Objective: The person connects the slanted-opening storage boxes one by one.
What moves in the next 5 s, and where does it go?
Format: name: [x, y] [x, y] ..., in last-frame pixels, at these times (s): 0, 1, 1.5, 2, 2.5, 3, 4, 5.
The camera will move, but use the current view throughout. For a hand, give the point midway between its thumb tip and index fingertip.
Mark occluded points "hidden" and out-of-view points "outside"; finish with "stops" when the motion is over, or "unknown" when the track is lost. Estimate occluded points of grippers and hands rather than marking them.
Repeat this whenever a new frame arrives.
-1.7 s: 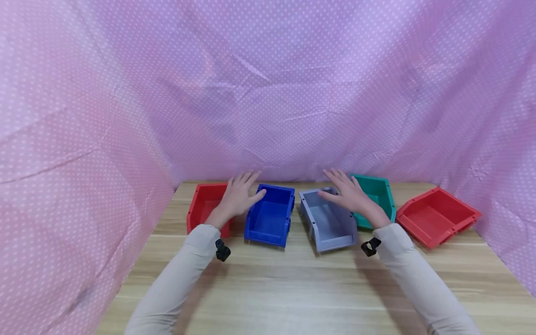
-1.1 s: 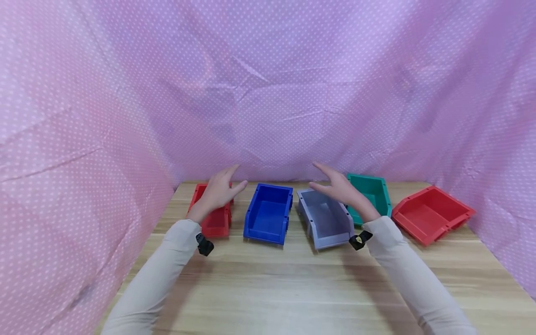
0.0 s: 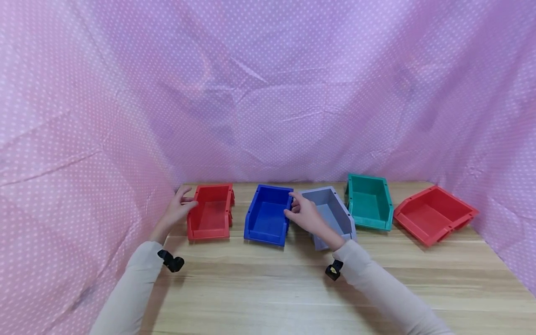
blue storage bin: [270, 215] [266, 215] [265, 200] [262, 194] [263, 201] [262, 201] [262, 202] [267, 204]
left hand: [190, 195] [192, 199] [192, 199] [192, 199] [199, 200] [203, 199] [204, 200] [209, 194]
right hand: [285, 203] [283, 202] [284, 190] [280, 186] [280, 192] stops

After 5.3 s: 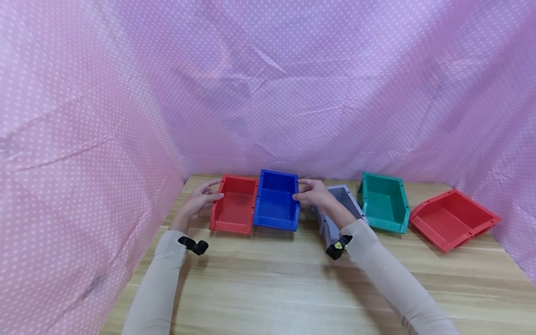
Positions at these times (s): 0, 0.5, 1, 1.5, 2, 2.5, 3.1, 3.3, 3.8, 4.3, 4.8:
right hand: [294, 188] [263, 179] [250, 190] [250, 191] [250, 195] [250, 198] [250, 200] [250, 201] [250, 203] [251, 199] [298, 186]

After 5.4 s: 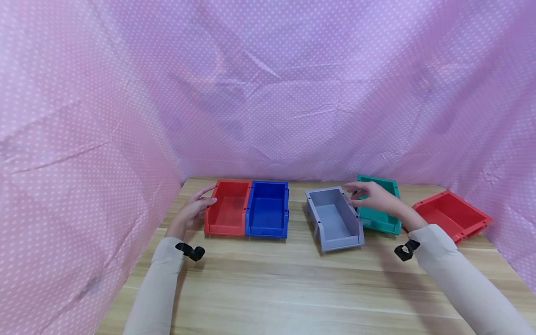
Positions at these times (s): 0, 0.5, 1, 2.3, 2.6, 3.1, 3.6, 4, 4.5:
gray storage bin: [334, 218] [334, 218] [333, 216] [323, 215] [323, 215] [323, 211] [321, 199] [316, 195] [314, 196]
right hand: [347, 195] [351, 202] [347, 202] [336, 200] [336, 200] [338, 199] [337, 187] [333, 182] [330, 184]

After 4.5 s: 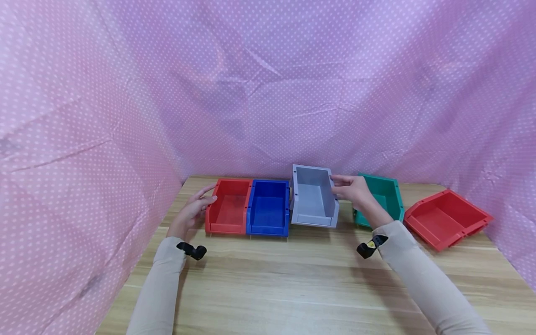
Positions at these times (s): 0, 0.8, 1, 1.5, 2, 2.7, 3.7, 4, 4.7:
right hand: [331, 184] [330, 187] [330, 188] [329, 187] [327, 187] [327, 186] [299, 186] [293, 188] [291, 192]

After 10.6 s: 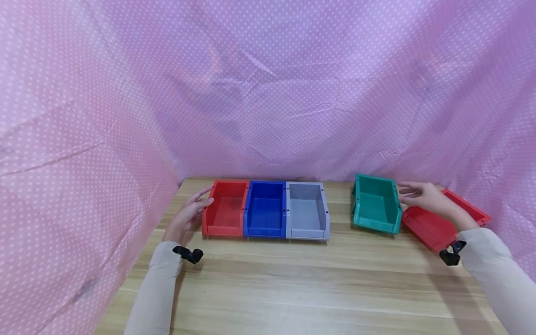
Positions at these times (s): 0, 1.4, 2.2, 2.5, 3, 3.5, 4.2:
green storage bin: [377, 203] [369, 203] [365, 202] [359, 199] [355, 199] stops
right hand: [400, 192] [388, 192] [383, 190] [379, 186] [374, 185] stops

